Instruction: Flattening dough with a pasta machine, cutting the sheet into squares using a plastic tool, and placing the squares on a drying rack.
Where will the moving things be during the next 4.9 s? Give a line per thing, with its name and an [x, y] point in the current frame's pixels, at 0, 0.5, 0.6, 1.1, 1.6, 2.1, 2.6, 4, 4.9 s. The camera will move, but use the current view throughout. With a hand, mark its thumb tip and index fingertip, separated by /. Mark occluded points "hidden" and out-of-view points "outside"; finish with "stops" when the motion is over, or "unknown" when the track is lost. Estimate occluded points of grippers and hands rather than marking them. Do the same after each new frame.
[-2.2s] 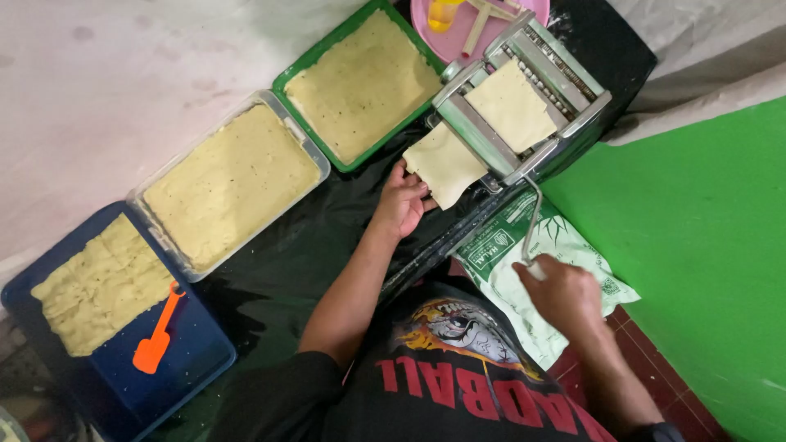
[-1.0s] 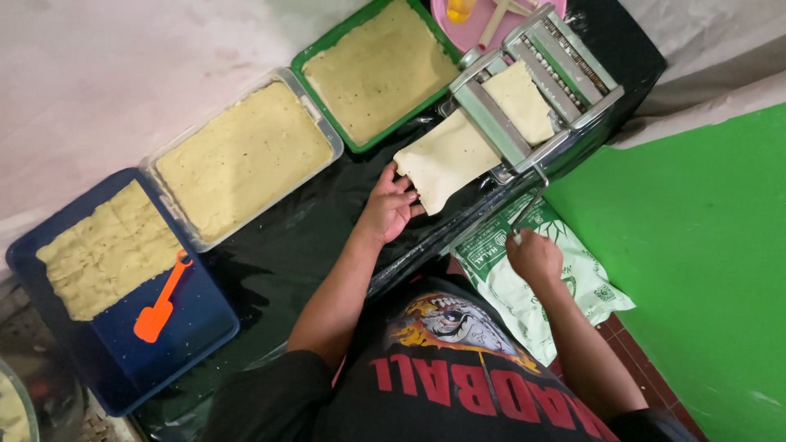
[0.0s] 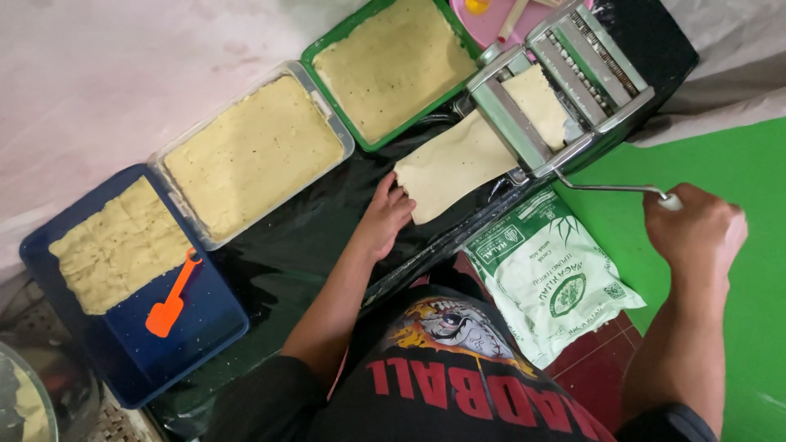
flattened dough sheet: [469, 156] [452, 145] [441, 143] [415, 164] [408, 171] [406, 177] [405, 178] [400, 179] [418, 174]
pasta machine crank with white grip: [614, 188] [574, 184] [561, 190] [529, 222] [567, 229] [576, 199] [524, 217] [526, 221] [537, 184]
left hand: [410, 202]/[397, 174] [438, 161]/[453, 151] [443, 147]/[463, 141] [451, 126]/[480, 127] [455, 124]/[484, 125] [455, 127]/[481, 121] [454, 124]/[482, 122] [447, 129]/[474, 127] [381, 183]/[394, 169]
right hand: [659, 200]/[670, 204] [601, 178]/[607, 182] [572, 188]/[577, 196] [498, 260]/[514, 267] [575, 251]/[593, 258] [606, 193]/[623, 197] [508, 240]/[521, 237] [507, 240]/[521, 238] [502, 242]/[511, 229]

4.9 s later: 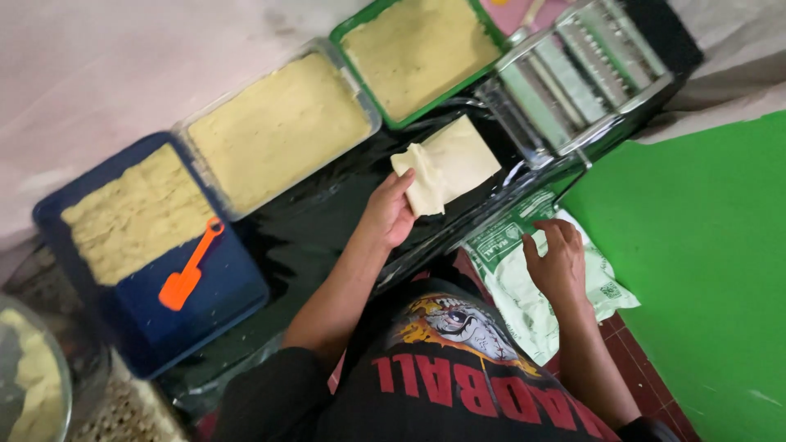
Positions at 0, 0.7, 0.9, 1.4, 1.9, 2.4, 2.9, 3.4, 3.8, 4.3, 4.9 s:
flattened dough sheet: [447, 165] [373, 215] [372, 217] [380, 211] [381, 208] [377, 205] [381, 212] [387, 210] [386, 207] [382, 209] [369, 214]
left hand: [410, 171]/[421, 158] [297, 255]/[311, 242] [300, 259]/[311, 246] [323, 257]/[322, 240] [342, 259]/[303, 237] [360, 247]/[321, 222] [427, 153]/[429, 125] [426, 156]/[443, 139] [425, 145]/[443, 128] [429, 146]/[444, 126] [369, 222]/[347, 191]
right hand: [526, 237]/[536, 224] [463, 227]/[467, 215] [459, 214]/[463, 203] [436, 161]/[442, 148] [435, 161]/[441, 149] [433, 160]/[438, 151] [438, 162]/[434, 149] [435, 172]/[436, 157] [436, 167]/[442, 162] [439, 178]/[446, 172] [408, 192]/[411, 155]

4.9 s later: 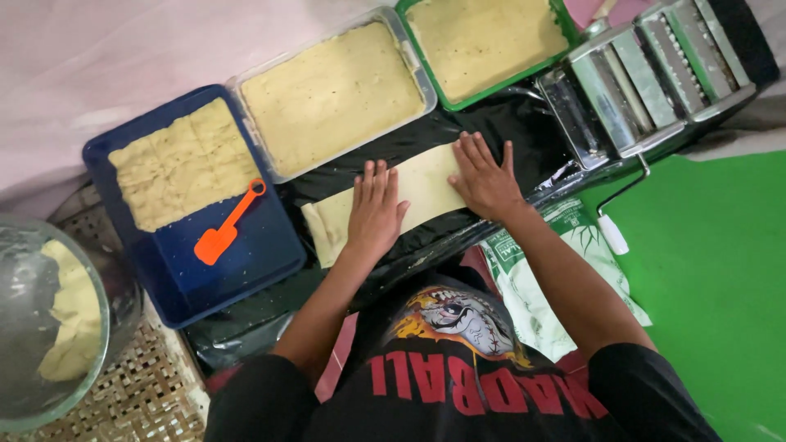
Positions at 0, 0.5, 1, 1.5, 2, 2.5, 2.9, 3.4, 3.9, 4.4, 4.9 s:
flattened dough sheet: [408, 196] [409, 198] [398, 205] [380, 208] [376, 213] [373, 215] [371, 217] [370, 218] [373, 221] [375, 224] [365, 219]
left hand: [408, 204]/[391, 169] [379, 230]/[353, 202] [381, 239]/[358, 210] [365, 244]/[342, 221] [360, 249]/[338, 225] [368, 262]/[358, 245] [363, 261]/[345, 242] [348, 252]/[317, 238] [347, 256]/[317, 240] [336, 252]/[312, 233] [346, 237]/[314, 218]
right hand: [451, 180]/[459, 142] [458, 177]/[467, 138] [437, 212]/[440, 172] [397, 266]/[385, 227] [404, 269]/[391, 234] [381, 265]/[380, 255] [381, 267]/[369, 241] [382, 266]/[372, 227] [358, 257]/[345, 220] [341, 248]/[325, 219] [376, 220]/[372, 182]

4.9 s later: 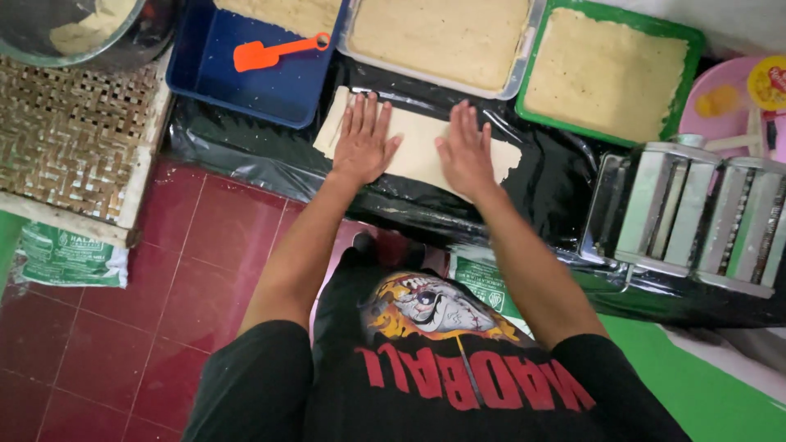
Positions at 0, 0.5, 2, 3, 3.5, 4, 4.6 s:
flattened dough sheet: [418, 142] [416, 151] [458, 166] stops
orange plastic spatula: [275, 52] [275, 52] [413, 181] [411, 150] [406, 166] [398, 235] [429, 221]
folded dough strip: hidden hidden hidden hidden hidden [379, 154] [350, 113]
left hand: [398, 139]/[385, 102] [397, 138]/[380, 103] [354, 183]/[363, 161] [388, 119]/[390, 114] [387, 117]/[388, 115] [381, 114]/[387, 109] [340, 94]/[341, 76]
right hand: [436, 143]/[456, 112] [466, 159]/[495, 131] [397, 173]/[396, 182] [401, 146]/[411, 151] [398, 160]/[406, 165] [388, 227]/[397, 228] [415, 214]/[427, 221]

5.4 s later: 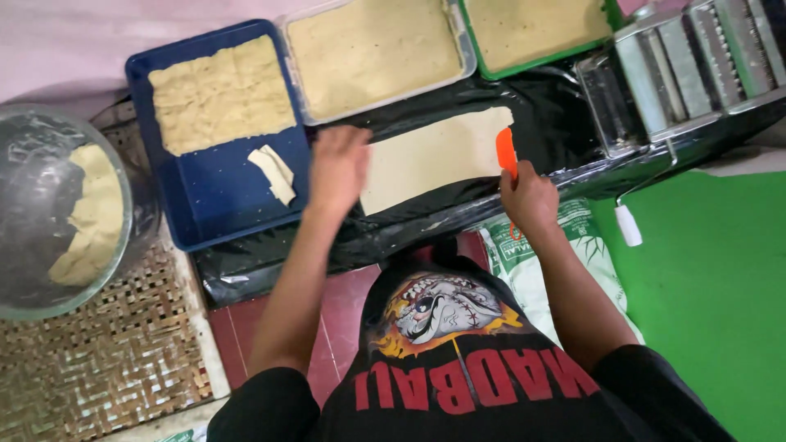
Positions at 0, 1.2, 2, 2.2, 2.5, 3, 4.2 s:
orange plastic spatula: [510, 176] [502, 130] [531, 208] [542, 212] [550, 211] [550, 209] [486, 200]
ragged dough strip: hidden hidden [501, 140] [495, 148] [494, 157] [494, 179] [278, 198]
left hand: [365, 150]/[366, 135] [473, 121]/[486, 98] [484, 120]/[491, 100] [487, 116]/[488, 110] [478, 129]/[489, 118] [494, 199]/[496, 197] [291, 203]/[279, 193]
right hand: [505, 172]/[518, 177] [499, 125]/[509, 124] [526, 207]/[535, 210] [537, 210]/[547, 215] [544, 208]/[553, 213] [544, 208]/[555, 214] [482, 195]/[494, 199]

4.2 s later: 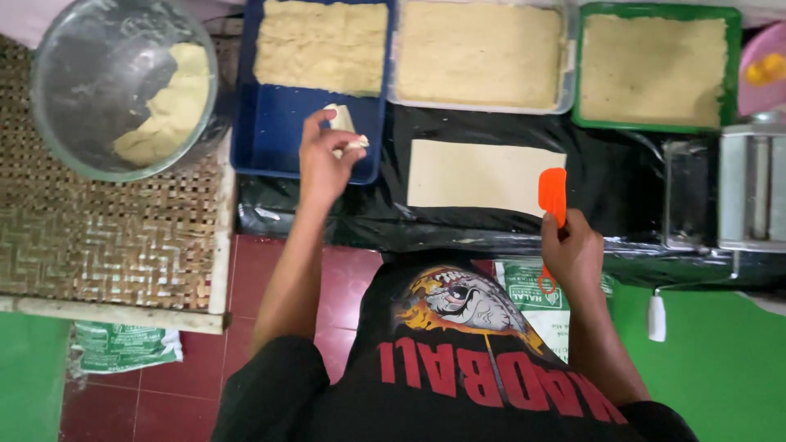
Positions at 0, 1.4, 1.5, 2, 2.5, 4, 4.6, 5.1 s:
orange plastic spatula: [550, 221] [434, 174] [434, 173] [435, 173] [433, 176] [436, 177] [449, 180] [478, 182]
ragged dough strip: [352, 144] [326, 149] stops
left hand: [361, 153]/[355, 139] [381, 190]/[381, 167] [380, 192]/[381, 166] [384, 194]/[380, 166] stops
right hand: [549, 215]/[558, 223] [414, 173]/[415, 172] [411, 173]/[416, 171] [412, 174]/[416, 173] [412, 177]/[416, 174] [415, 176]/[421, 177] [428, 179]/[434, 180] [456, 182]/[460, 183]

